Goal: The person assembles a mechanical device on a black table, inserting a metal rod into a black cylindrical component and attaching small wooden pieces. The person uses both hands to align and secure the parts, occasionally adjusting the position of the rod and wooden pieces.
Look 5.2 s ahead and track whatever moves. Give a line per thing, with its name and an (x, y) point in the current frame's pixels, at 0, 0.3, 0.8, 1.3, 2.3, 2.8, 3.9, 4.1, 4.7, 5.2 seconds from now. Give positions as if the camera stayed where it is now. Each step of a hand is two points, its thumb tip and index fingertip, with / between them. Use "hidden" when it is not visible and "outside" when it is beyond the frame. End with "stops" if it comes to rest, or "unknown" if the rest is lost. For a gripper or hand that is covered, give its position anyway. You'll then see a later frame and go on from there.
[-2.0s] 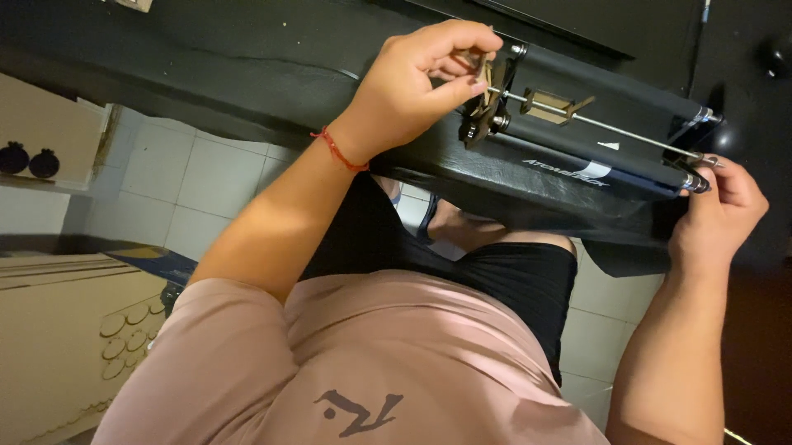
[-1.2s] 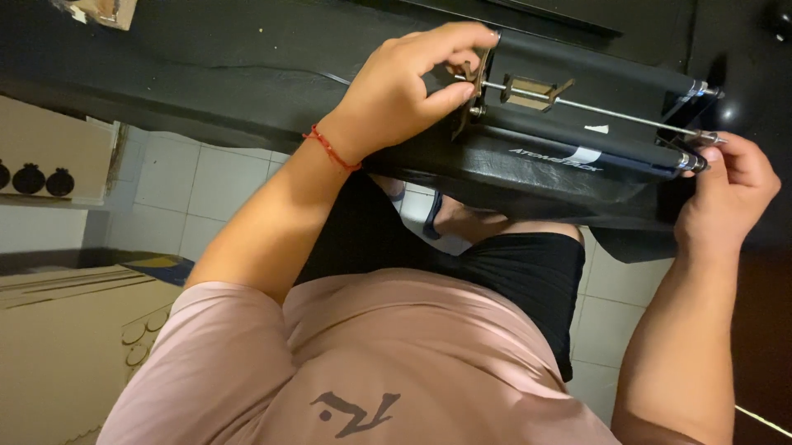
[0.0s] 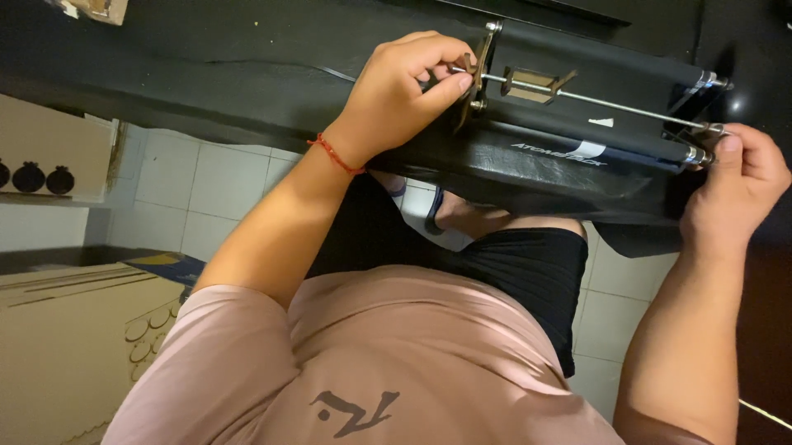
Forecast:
threaded metal rod with wooden bracket: (592, 100) (592, 100) (567, 97) (514, 87) (609, 127) (618, 124) stops
wooden cross-shaped piece: (474, 77) (473, 76) (467, 76) (455, 77) (453, 81) (461, 81) stops
small metal washer: hidden hidden hidden hidden (394, 48) (398, 49) (431, 69) (445, 75) (452, 72) (456, 72)
left hand: (461, 81)/(470, 76) (453, 85)/(465, 68) (445, 73)/(450, 78) (442, 77)/(443, 80) (373, 47)/(377, 32) (386, 50)/(384, 50) (415, 76)/(424, 68) (439, 77)/(443, 70) (447, 67)/(452, 63) (450, 71)/(451, 66)
right hand: (728, 135)/(721, 132) (755, 139)/(754, 124) (513, 119)/(530, 48) (465, 94)/(460, 28) (482, 92)/(496, 9) (482, 91)/(494, 32) (487, 89)/(512, 47) (488, 91)/(510, 47) (488, 88)/(514, 43) (488, 85)/(511, 39)

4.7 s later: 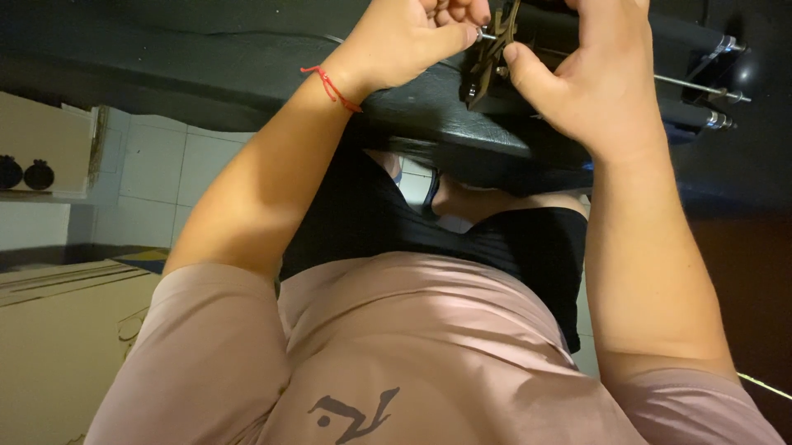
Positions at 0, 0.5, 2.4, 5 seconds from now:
left hand: (473, 31)/(480, 25) (476, 35)/(478, 28) (403, 21)/(398, 18) (475, 35)/(465, 52)

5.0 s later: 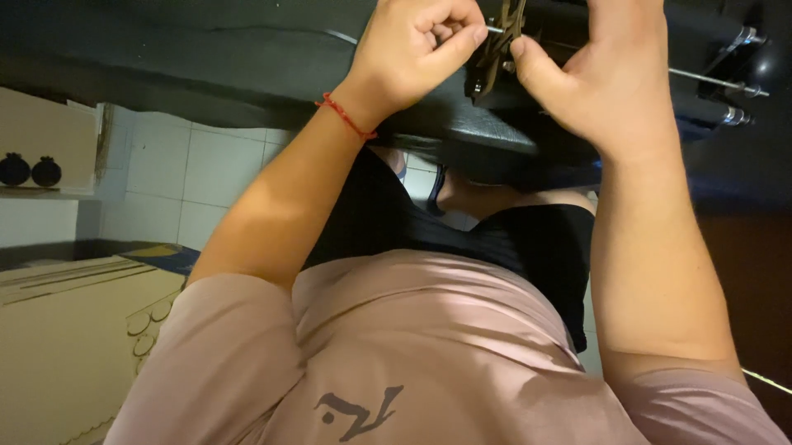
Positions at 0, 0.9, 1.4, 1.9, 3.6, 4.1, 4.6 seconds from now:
left hand: (479, 30)/(468, 48) (481, 24)/(472, 47) (479, 37)/(474, 41) (477, 39)/(479, 37) (478, 39)/(482, 28) (480, 35)/(480, 38) (479, 38)/(484, 32)

